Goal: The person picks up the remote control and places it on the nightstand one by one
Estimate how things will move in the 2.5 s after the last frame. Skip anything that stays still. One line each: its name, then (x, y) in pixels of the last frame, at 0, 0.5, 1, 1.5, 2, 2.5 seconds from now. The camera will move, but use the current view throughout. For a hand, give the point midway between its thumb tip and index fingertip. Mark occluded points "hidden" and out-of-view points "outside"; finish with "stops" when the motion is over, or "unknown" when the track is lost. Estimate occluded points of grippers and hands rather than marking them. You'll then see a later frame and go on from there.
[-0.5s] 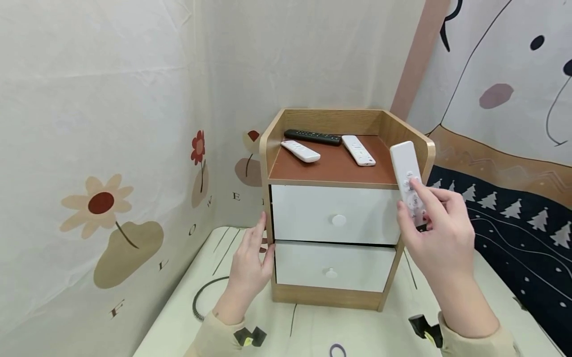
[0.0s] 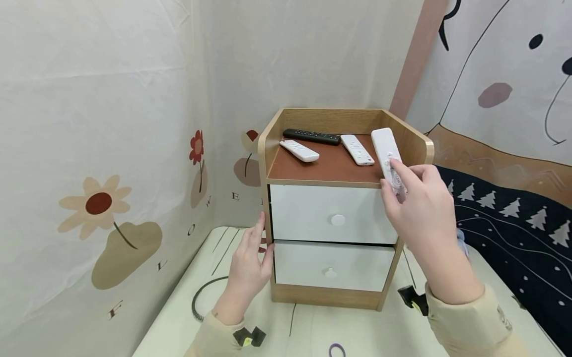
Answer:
white remote control with round button pad: (390, 163) (381, 156) (371, 155) (366, 147) (366, 145) hidden
right hand: (380, 172) (374, 170) (368, 175) (362, 160) (361, 158) unknown

